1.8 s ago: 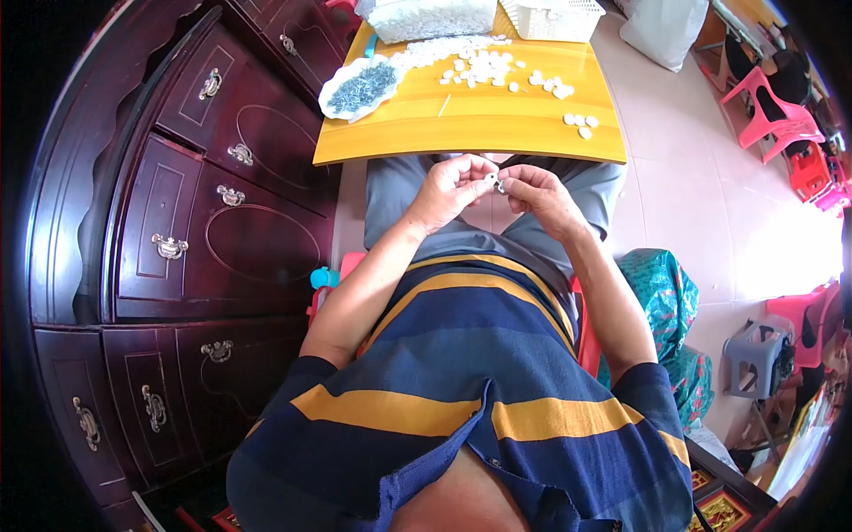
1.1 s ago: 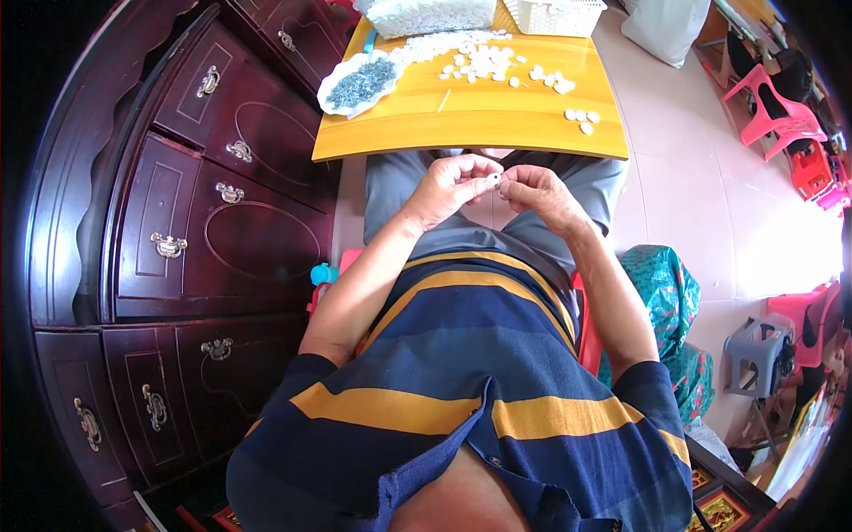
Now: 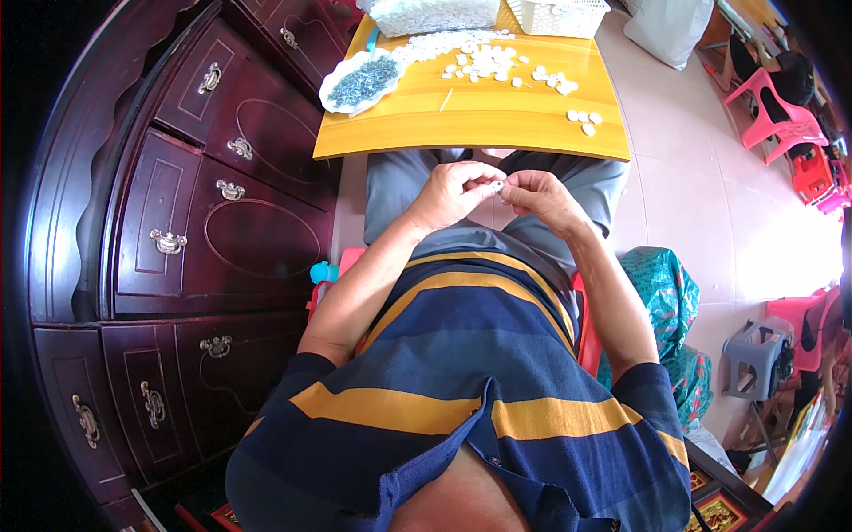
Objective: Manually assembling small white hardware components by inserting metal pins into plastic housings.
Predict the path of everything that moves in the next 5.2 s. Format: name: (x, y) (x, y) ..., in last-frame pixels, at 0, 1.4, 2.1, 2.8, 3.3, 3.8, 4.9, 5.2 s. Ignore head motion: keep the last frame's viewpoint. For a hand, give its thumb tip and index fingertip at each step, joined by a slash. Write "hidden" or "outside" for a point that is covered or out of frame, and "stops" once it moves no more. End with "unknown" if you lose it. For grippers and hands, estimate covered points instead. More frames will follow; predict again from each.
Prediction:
white plastic housing: (501, 185) (498, 188) (489, 182) (516, 167) (548, 148) (560, 151) (574, 129) (574, 129)
left hand: (497, 188)/(502, 179) (496, 185)/(501, 176) (498, 192)/(495, 175) (519, 173)/(523, 160) (546, 155)/(549, 140) (539, 137)/(539, 109) (520, 167)/(525, 135) (512, 161)/(518, 151)
right hand: (502, 191)/(501, 195) (498, 184)/(496, 188) (502, 175)/(495, 180) (530, 169)/(521, 172) (558, 158)/(549, 158) (569, 149)/(567, 161) (581, 95)/(584, 94) (569, 93)/(574, 94)

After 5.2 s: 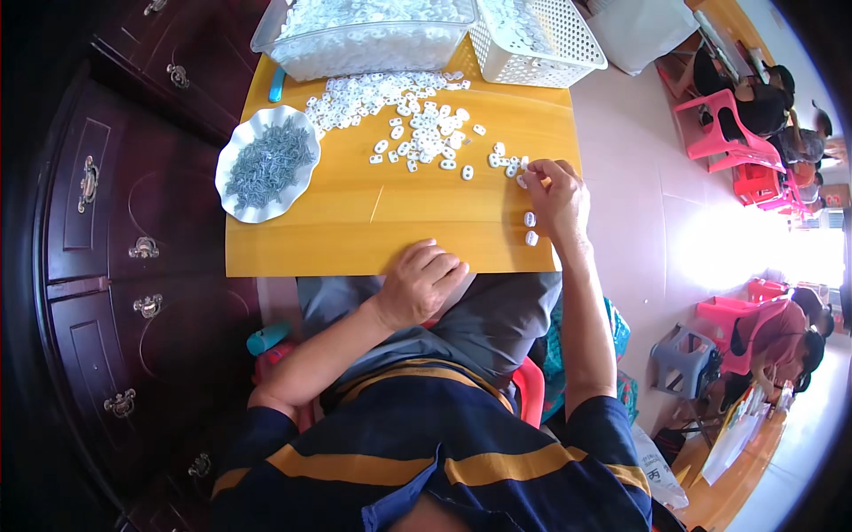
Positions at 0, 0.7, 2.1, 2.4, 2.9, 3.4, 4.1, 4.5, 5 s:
white plastic housing: (524, 174) (475, 236) (482, 247) (481, 247) (478, 246) (476, 246) (467, 254) (468, 255) (475, 251)
left hand: (456, 279)/(463, 269) (463, 249)/(461, 247) (472, 238)/(474, 234) (472, 240)/(474, 236) (472, 239)/(471, 240) (466, 242)/(465, 243) (462, 247)/(462, 247) (463, 249)/(461, 248) (466, 243)/(468, 241)
right hand: (528, 175)/(534, 173) (481, 236)/(480, 231) (489, 248)/(483, 244) (488, 247)/(481, 244) (482, 249)/(477, 246) (479, 248)/(476, 245) (472, 256)/(473, 255) (473, 258)/(474, 258) (480, 253)/(477, 254)

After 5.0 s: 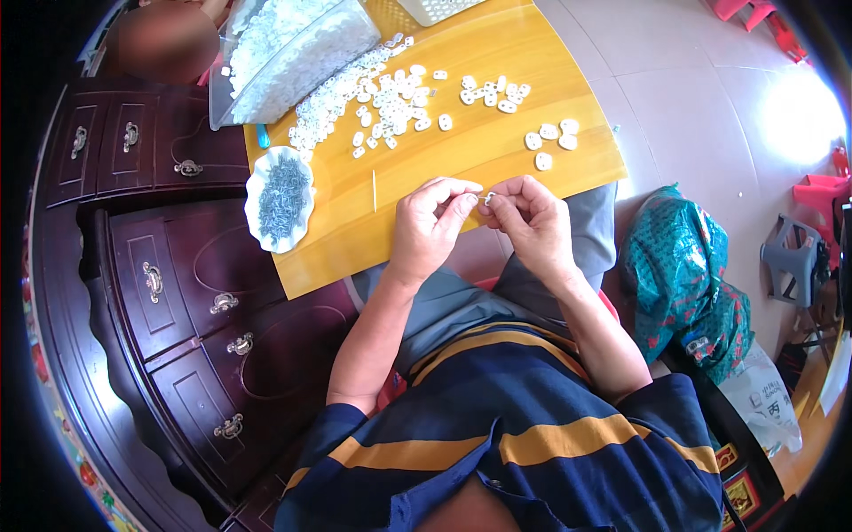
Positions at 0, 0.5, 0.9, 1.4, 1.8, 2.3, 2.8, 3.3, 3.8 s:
left hand: (471, 194)/(474, 191) (475, 197)/(476, 196) (468, 198)/(469, 201) (475, 205)/(477, 204) (466, 190)/(469, 186) (476, 192)/(479, 189) (478, 192)/(479, 193) (482, 193)/(482, 196) (481, 177)/(483, 171)

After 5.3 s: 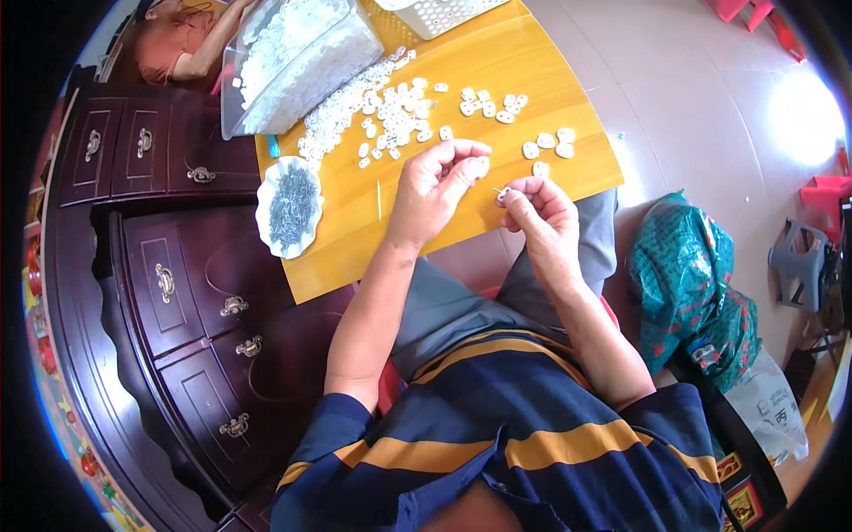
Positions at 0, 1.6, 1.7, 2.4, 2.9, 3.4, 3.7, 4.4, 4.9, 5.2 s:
white plastic cover piece: (482, 166) (497, 196) (497, 196) (491, 202) (491, 203) (496, 198) (503, 191) (505, 193) (497, 201) (495, 202)
left hand: (477, 161)/(486, 156) (502, 210)/(503, 178) (502, 210)/(503, 180) (493, 208)/(497, 190) (491, 210)/(497, 190) (497, 210)/(491, 185) (496, 205)/(490, 203) (501, 205)/(497, 201) (502, 209)/(504, 189) (502, 211)/(503, 192)
right hand: (511, 194)/(509, 190) (513, 192)/(503, 195) (514, 192)/(503, 195) (509, 193)/(494, 205) (507, 194)/(491, 207) (510, 192)/(493, 201) (516, 190)/(499, 194) (517, 188)/(504, 198) (511, 194)/(499, 204) (509, 196)/(498, 206)

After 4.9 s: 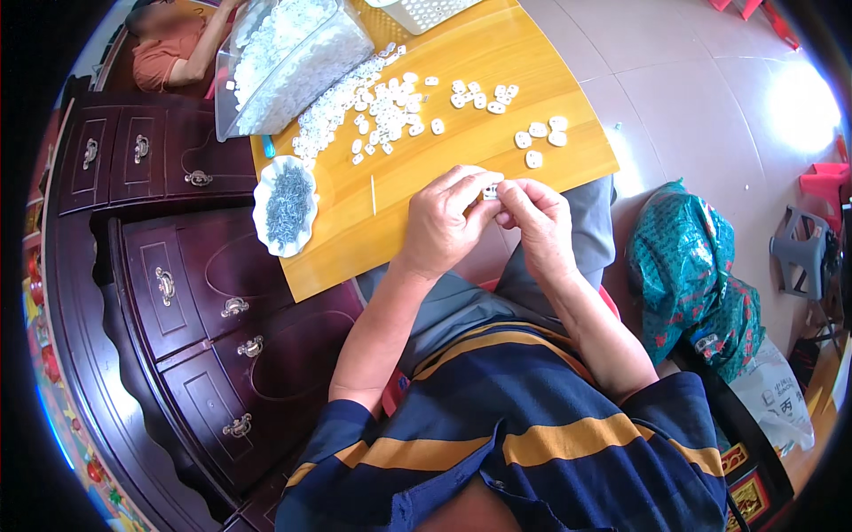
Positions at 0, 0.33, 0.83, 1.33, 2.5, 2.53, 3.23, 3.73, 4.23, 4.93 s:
white plastic housing: (490, 192) (488, 193) (488, 192) (491, 193) (535, 165) (536, 165) (528, 171) stops
white plastic cover piece: (490, 192) (488, 193) (488, 192) (491, 193) (535, 165) (536, 165) (528, 171) stops
left hand: (495, 199)/(496, 180) (496, 201)/(495, 182) (497, 203)/(494, 181) (495, 200)/(495, 183) (430, 92)/(428, 97) (430, 91)/(429, 96) (466, 199)/(462, 202) (454, 217)/(449, 218) (440, 201)/(437, 205) (435, 197)/(437, 201)
right hand: (504, 184)/(493, 195) (502, 186)/(492, 196) (503, 185)/(492, 194) (504, 188)/(494, 195) (546, 164)/(552, 165) (547, 164)/(553, 164) (491, 199)/(478, 210) (480, 206)/(477, 215) (457, 199)/(462, 203) (448, 193)/(452, 202)

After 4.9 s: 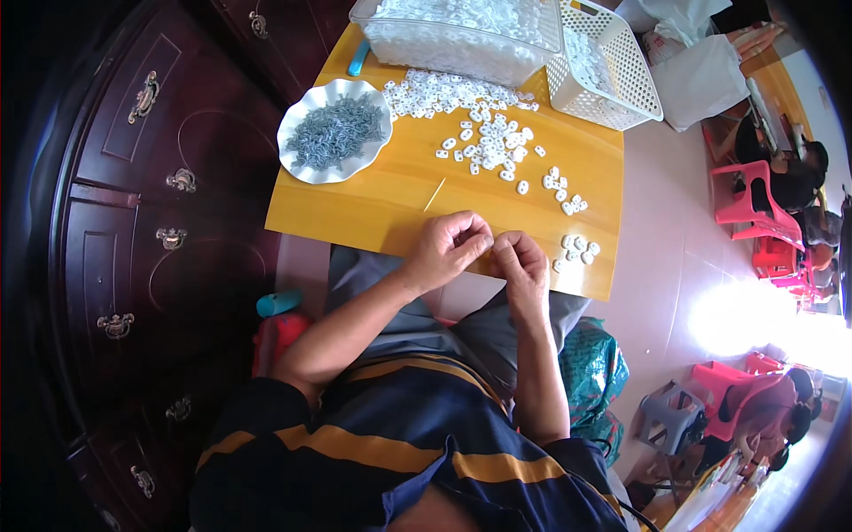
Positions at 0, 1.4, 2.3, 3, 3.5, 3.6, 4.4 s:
white plastic housing: hidden (577, 200) (597, 215) (517, 277) (518, 274) (521, 275) (513, 275)
left hand: (490, 237)/(486, 240) (489, 246)/(482, 249) (485, 245)/(479, 248) (514, 270)/(508, 272) (516, 267)/(510, 270) (518, 266)/(513, 270) (512, 265)/(506, 268)
right hand: (499, 241)/(494, 248) (585, 203)/(588, 197) (602, 217)/(603, 219) (521, 279)/(521, 270) (521, 277)/(525, 267) (523, 277)/(529, 270) (515, 277)/(522, 279)

